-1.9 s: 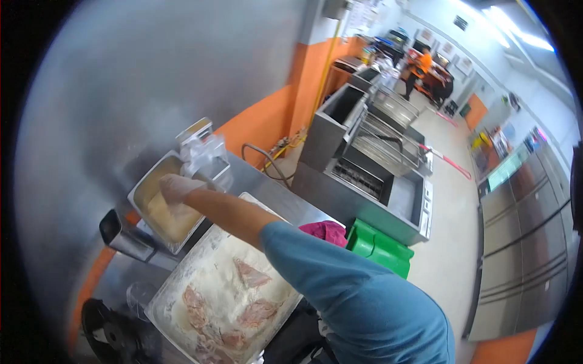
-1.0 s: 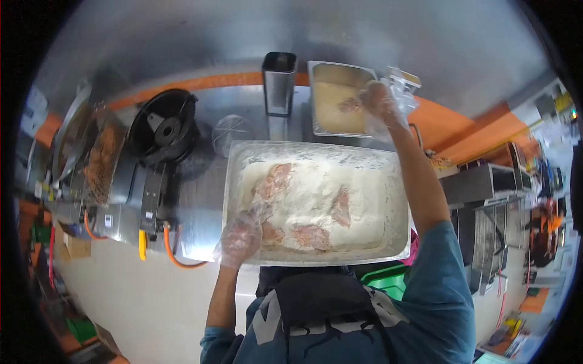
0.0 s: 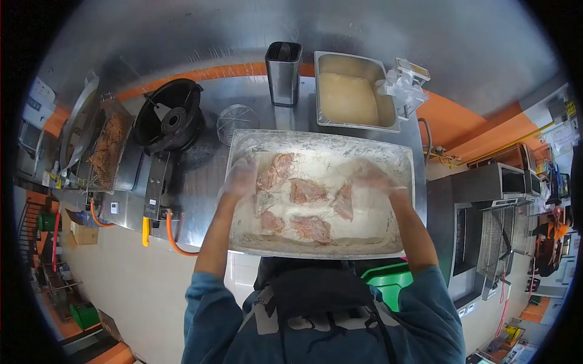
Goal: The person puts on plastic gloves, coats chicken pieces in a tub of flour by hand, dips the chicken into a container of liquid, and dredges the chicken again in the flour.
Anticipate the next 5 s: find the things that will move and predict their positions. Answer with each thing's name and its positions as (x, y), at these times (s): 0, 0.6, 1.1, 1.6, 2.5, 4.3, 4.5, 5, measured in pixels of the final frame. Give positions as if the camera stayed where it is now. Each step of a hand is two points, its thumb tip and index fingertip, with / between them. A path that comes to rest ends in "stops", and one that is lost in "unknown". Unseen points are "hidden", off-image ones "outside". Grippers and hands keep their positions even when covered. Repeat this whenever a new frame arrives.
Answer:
raw chicken piece: (278, 170) (264, 174) hidden hidden hidden hidden hidden hidden
left hand: (254, 170)/(251, 161) (264, 153)/(262, 153) (264, 152)/(262, 152) (268, 157)/(263, 157) (264, 174)/(260, 173) (275, 198)/(275, 192) (282, 207)/(281, 204) (265, 193)/(264, 189)
right hand: (351, 180)/(350, 171) (310, 159)/(301, 158) (295, 162)/(286, 155) (298, 157)/(290, 153) (302, 172)/(299, 170) (324, 204)/(315, 194) (318, 213)/(314, 208) (351, 185)/(350, 179)

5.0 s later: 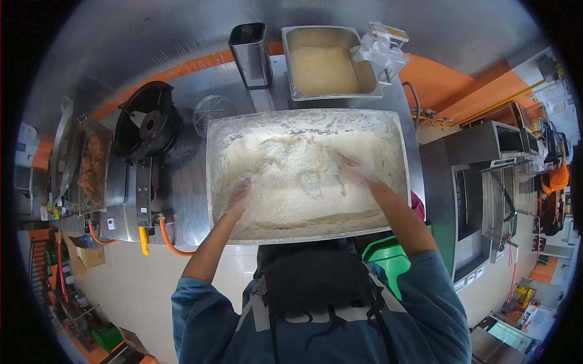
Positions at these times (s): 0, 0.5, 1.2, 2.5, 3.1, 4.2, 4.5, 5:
left hand: (250, 180)/(249, 176) (255, 170)/(265, 175) (273, 184)/(276, 186) (256, 157)/(251, 152) (267, 166)/(276, 170) (251, 155)/(253, 151) (264, 156)/(262, 155) (262, 160)/(272, 164)
right hand: (336, 159)/(335, 152) (315, 160)/(314, 149) (327, 181)/(306, 180) (305, 146)/(300, 141) (307, 155)/(297, 150) (308, 136)/(304, 137) (309, 152)/(303, 146) (304, 150)/(303, 148)

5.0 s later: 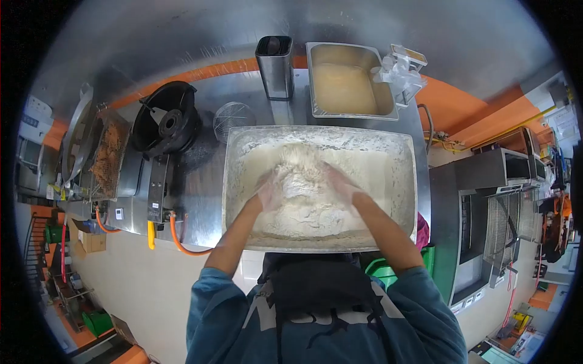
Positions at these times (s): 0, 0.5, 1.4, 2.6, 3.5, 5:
left hand: (279, 171)/(287, 175) (281, 195)/(282, 199) (293, 195)/(296, 195) (275, 179)/(286, 178) (279, 164)/(283, 164) (298, 176)/(307, 161)
right hand: (321, 166)/(319, 164) (328, 193)/(322, 185) (315, 198)/(313, 186) (344, 172)/(335, 167) (336, 168)/(334, 162) (334, 194)/(332, 181)

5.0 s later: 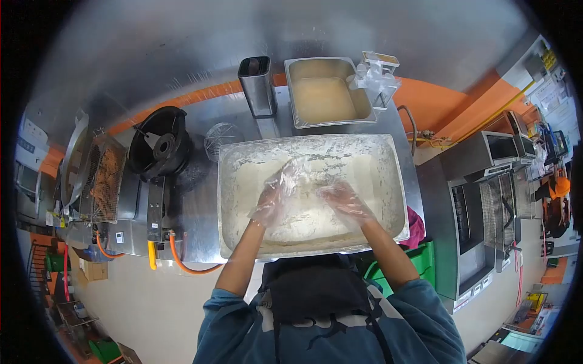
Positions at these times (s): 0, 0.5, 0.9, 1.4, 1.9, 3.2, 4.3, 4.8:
left hand: (284, 181)/(292, 167) (307, 164)/(313, 152) (322, 172)/(320, 158) (328, 194)/(332, 203) (354, 203)/(354, 211) (280, 190)/(282, 179) (291, 203)/(297, 201) (287, 223)/(288, 215)
right hand: (320, 195)/(318, 184) (310, 205)/(304, 203) (303, 219)/(299, 218) (329, 195)/(341, 183) (340, 177)/(345, 161) (306, 177)/(304, 173) (317, 192)/(311, 186) (342, 212)/(334, 202)

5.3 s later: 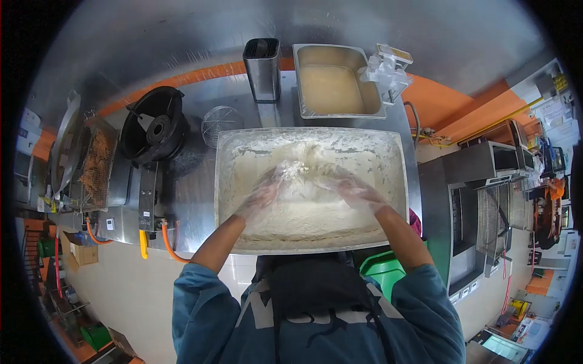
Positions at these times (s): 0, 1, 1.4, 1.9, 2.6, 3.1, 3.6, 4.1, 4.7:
left hand: (284, 179)/(282, 166) (253, 166)/(261, 160) (285, 182)/(287, 177) (278, 179)/(280, 174) (288, 200)/(290, 194) (293, 205)/(296, 200) (293, 211)/(295, 207) (291, 219)/(294, 218) (279, 241)/(278, 237)
right hand: (333, 189)/(323, 177) (347, 175)/(342, 172) (323, 172)/(316, 163) (325, 165)/(319, 157) (332, 191)/(325, 182) (320, 199)/(315, 186) (314, 199)/(307, 191) (308, 206)/(303, 193) (317, 237)/(317, 233)

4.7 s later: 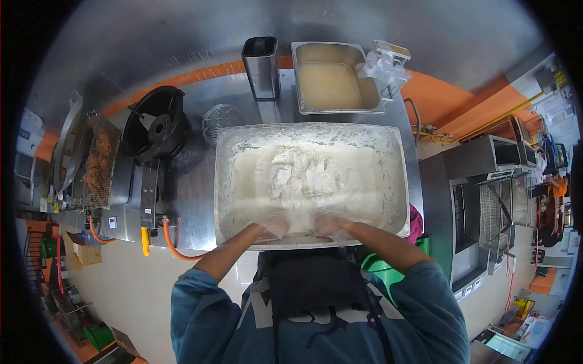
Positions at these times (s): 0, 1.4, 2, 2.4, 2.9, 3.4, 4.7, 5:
left hand: (279, 237)/(278, 233) (268, 165)/(270, 169) (252, 157)/(250, 155) (281, 162)/(276, 159) (284, 180)/(283, 180) (279, 197)/(281, 199) (283, 165)/(286, 164) (277, 177)/(279, 174)
right hand: (317, 233)/(318, 230) (326, 162)/(319, 158) (368, 159)/(365, 152) (316, 159)/(312, 155) (324, 182)/(318, 175) (327, 195)/(321, 185) (322, 161)/(318, 156) (332, 166)/(328, 166)

